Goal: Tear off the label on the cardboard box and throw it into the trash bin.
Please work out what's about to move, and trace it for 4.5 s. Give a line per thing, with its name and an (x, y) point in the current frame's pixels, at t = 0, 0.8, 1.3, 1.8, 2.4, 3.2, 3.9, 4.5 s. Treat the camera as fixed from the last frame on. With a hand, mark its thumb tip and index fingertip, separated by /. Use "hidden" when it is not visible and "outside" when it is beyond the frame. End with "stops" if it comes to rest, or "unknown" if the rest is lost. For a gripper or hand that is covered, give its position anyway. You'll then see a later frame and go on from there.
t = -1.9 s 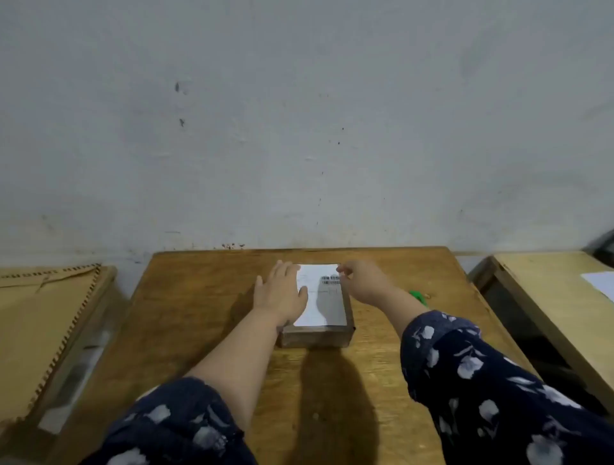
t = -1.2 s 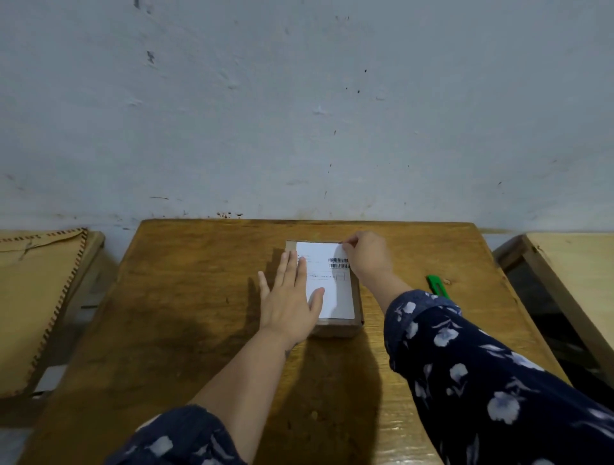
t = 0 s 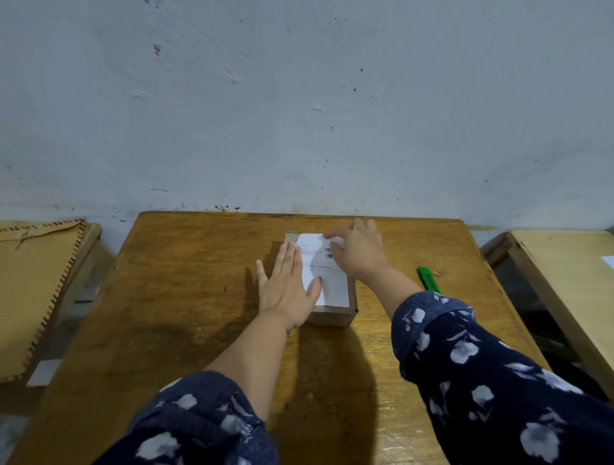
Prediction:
white shipping label: (322, 269) (324, 279) (321, 285) (324, 288) (317, 295) (330, 296) (373, 293) (430, 373)
left hand: (317, 272)/(296, 241) (321, 277)/(296, 243) (314, 307)/(292, 259) (308, 298)/(293, 259) (292, 293)/(286, 265) (289, 295)/(285, 266) (327, 285)/(331, 265) (426, 345)/(433, 345)
right hand: (334, 239)/(325, 233) (340, 247)/(328, 249) (323, 256)/(328, 255) (341, 260)/(340, 261) (310, 270)/(311, 266) (333, 271)/(334, 276) (378, 269)/(389, 274) (445, 340)/(441, 345)

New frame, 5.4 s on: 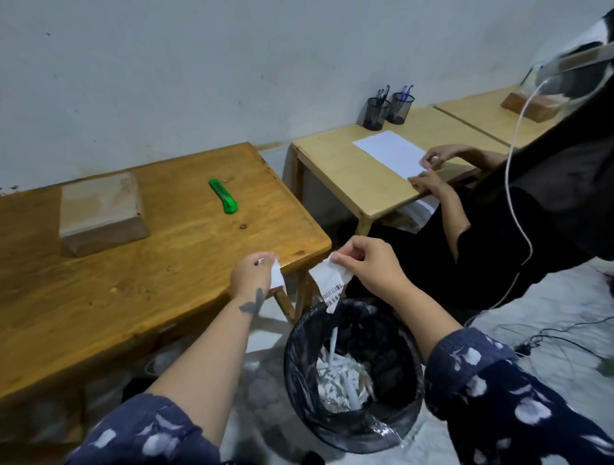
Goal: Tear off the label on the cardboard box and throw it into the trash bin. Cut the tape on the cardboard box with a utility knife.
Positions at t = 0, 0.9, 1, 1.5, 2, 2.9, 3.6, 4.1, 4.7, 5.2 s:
white shipping label: (330, 280) (273, 300) (276, 307) (308, 312) (361, 305) (405, 304) hidden hidden hidden hidden
left hand: (272, 250)/(279, 254) (259, 285)/(256, 285) (265, 295)/(263, 294) (296, 303)/(297, 302) (362, 279)/(361, 275) (324, 302)/(330, 307) (387, 324)/(379, 314) (364, 297)/(365, 289) (193, 244)/(199, 239) (118, 204)/(128, 202)
right hand: (330, 254)/(338, 262) (277, 293)/(284, 304) (285, 297)/(288, 301) (308, 319)/(322, 304) (361, 299)/(360, 284) (413, 290)/(415, 296) (404, 308)/(398, 306) (387, 286)/(378, 285) (227, 232)/(217, 233) (196, 206)/(192, 204)

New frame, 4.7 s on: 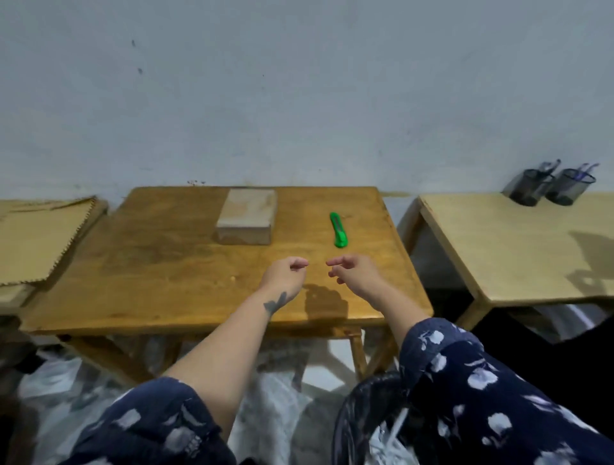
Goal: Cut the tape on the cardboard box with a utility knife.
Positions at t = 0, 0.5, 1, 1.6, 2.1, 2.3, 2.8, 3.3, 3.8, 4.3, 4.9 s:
green utility knife: (338, 230) (338, 230) (325, 219) (283, 182) (282, 201) (273, 188) (253, 187) (259, 185) (279, 185) (297, 185) (294, 190)
left hand: (303, 266)/(309, 263) (260, 214)/(267, 215) (252, 206)/(245, 196) (252, 208)/(245, 198) (251, 207)/(245, 197) stops
right hand: (334, 266)/(326, 264) (315, 233)/(312, 231) (323, 224)/(332, 215) (281, 181)/(278, 174) (280, 196)/(280, 190) (280, 189)/(269, 177) (265, 185)/(249, 173) (263, 182)/(248, 173) (289, 183)/(273, 174) (306, 183)/(291, 174) (304, 189)/(291, 177)

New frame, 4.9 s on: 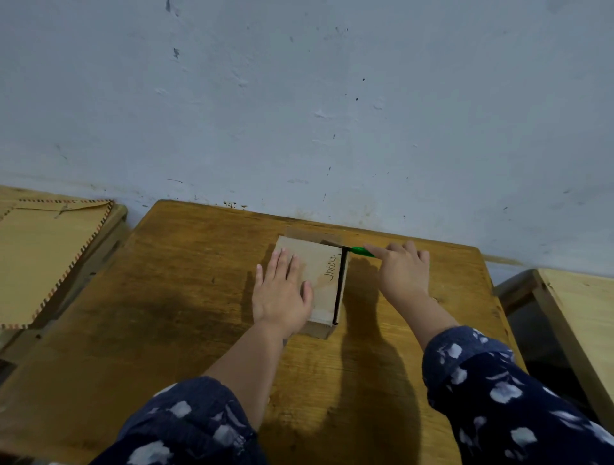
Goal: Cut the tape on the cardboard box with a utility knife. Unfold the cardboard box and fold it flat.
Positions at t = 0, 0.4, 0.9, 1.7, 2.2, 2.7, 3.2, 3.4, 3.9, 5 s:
brown cardboard box: (308, 284) (306, 285) (300, 283) (295, 284) (297, 286) (298, 285) (300, 286) (303, 283) (306, 280) (278, 286)
green utility knife: (369, 253) (362, 268) (317, 311) (301, 312) (340, 325) (364, 331) (401, 342) (404, 325) (414, 294) (414, 299)
left hand: (309, 276)/(296, 250) (311, 278)/(298, 251) (272, 317)/(281, 272) (270, 315)/(279, 269) (270, 315)/(278, 270) (269, 314)/(278, 269) (301, 303)/(296, 261) (313, 291)/(308, 255) (313, 289)/(307, 257) (278, 293)/(279, 259)
right hand: (387, 260)/(370, 235) (368, 268)/(361, 249) (332, 313)/(319, 292) (321, 320)/(303, 300) (368, 337)/(341, 311) (388, 338)/(360, 315) (402, 345)/(400, 315) (403, 330)/(413, 306) (408, 300)/(421, 298) (307, 306)/(321, 277)

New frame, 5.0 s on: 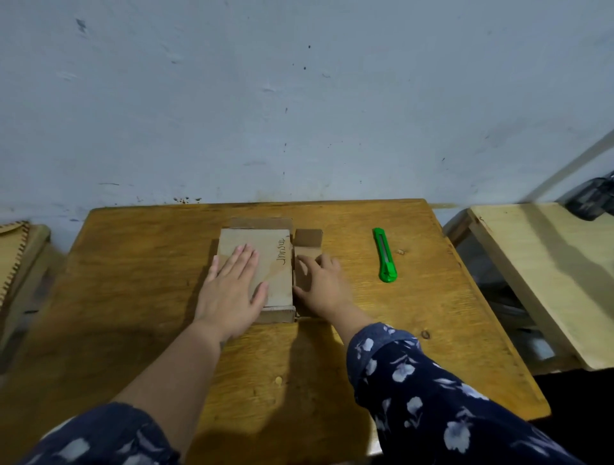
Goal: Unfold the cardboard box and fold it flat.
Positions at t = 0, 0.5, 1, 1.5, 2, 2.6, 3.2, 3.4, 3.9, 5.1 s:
brown cardboard box: (262, 272) (271, 272) (266, 272) (289, 287) (276, 324) (278, 365) (265, 330) (262, 322) (272, 319) (274, 340)
left hand: (268, 278)/(257, 245) (265, 278)/(256, 245) (266, 277)/(257, 246) (253, 268)/(246, 243) (235, 326)/(211, 289) (230, 377)/(210, 330) (215, 361)/(197, 314) (209, 357)/(186, 311) (198, 350)/(182, 315) (162, 359)/(164, 320)
right hand: (293, 284)/(300, 254) (346, 280)/(351, 270) (311, 232)/(297, 223) (360, 277)/(349, 266) (356, 329)/(354, 316) (327, 358)/(319, 328) (305, 255)/(313, 224) (305, 251)/(310, 224) (313, 243)/(312, 223) (267, 365)/(271, 326)

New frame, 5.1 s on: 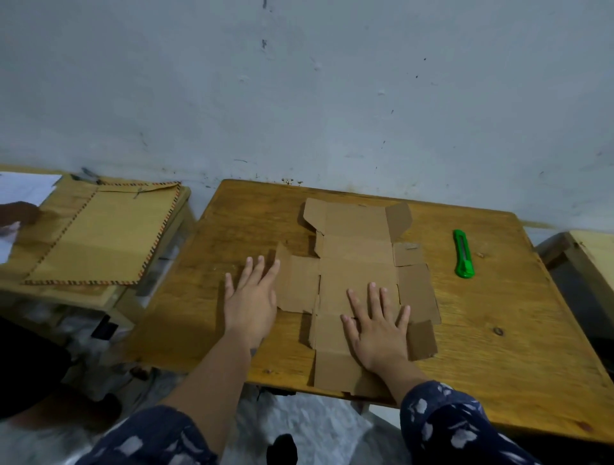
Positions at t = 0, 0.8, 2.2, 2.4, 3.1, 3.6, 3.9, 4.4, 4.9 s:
brown cardboard box: (355, 292) (352, 284) (357, 270) (356, 270) (353, 265) (355, 262) (355, 260) (355, 265) (347, 277)
left hand: (271, 283)/(275, 256) (348, 286)/(335, 254) (348, 285)/(322, 247) (346, 282)/(321, 250) (329, 291)/(301, 254) (320, 208)/(298, 184) (322, 191)/(324, 179) (327, 196)/(328, 195) (324, 213)/(327, 231)
right hand: (346, 312)/(352, 285) (396, 268)/(392, 251) (409, 210)/(417, 196) (409, 213)/(419, 197) (413, 228)/(425, 212) (414, 244)/(431, 228) (425, 226)/(431, 222) (411, 207)/(408, 209) (415, 244)/(412, 241)

